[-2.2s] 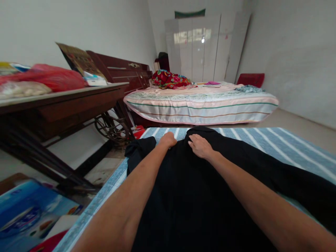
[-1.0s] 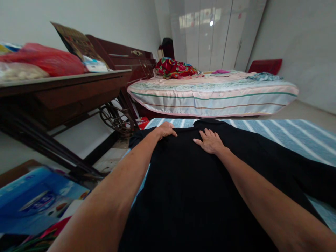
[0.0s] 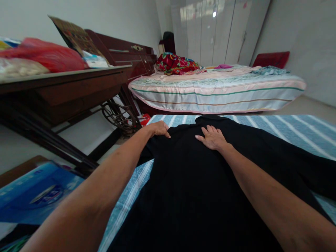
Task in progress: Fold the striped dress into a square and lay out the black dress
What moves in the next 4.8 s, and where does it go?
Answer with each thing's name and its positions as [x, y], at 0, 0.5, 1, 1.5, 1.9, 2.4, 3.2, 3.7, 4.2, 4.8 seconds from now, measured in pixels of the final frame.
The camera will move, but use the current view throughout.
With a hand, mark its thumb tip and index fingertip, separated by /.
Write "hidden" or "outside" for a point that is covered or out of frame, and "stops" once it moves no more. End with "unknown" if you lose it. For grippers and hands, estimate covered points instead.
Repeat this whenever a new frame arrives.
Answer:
black dress: [204, 191] [204, 192] [204, 193] [208, 201] [211, 215] [216, 236] [207, 214] [207, 200] [212, 198] [215, 218]
left hand: [170, 137]/[168, 134] [167, 132]/[166, 124] [174, 149]/[176, 141] [189, 170]/[188, 155] [197, 196]/[186, 170] [127, 237]/[128, 219] [155, 172]/[149, 175] [164, 155]/[161, 152] [164, 153]/[161, 140] [155, 191]/[150, 188]
right hand: [196, 135]/[202, 128] [196, 135]/[202, 128] [196, 135]/[202, 128] [197, 133]/[203, 125] [192, 150]/[199, 139] [174, 171]/[179, 156] [171, 170]/[179, 155] [173, 166]/[180, 154] [172, 169]/[181, 153] [171, 171]/[180, 156]

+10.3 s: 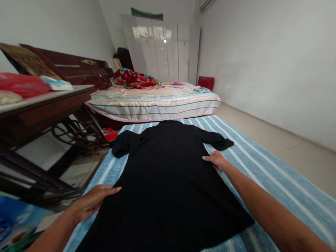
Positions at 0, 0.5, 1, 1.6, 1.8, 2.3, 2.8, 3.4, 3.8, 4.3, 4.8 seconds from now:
black dress: [168, 172] [172, 175] [171, 179] [170, 176] [173, 176] [170, 180] [168, 180] [169, 179] [168, 177] [171, 174] [171, 172]
right hand: [202, 157]/[208, 159] [214, 176]/[220, 179] unknown

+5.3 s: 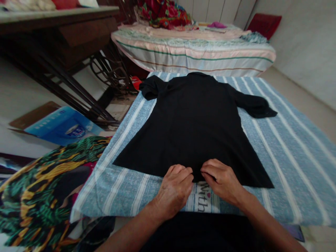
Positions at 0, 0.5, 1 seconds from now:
right hand: [205, 172]/[200, 175] [206, 176]/[199, 177] [226, 176]/[217, 172]

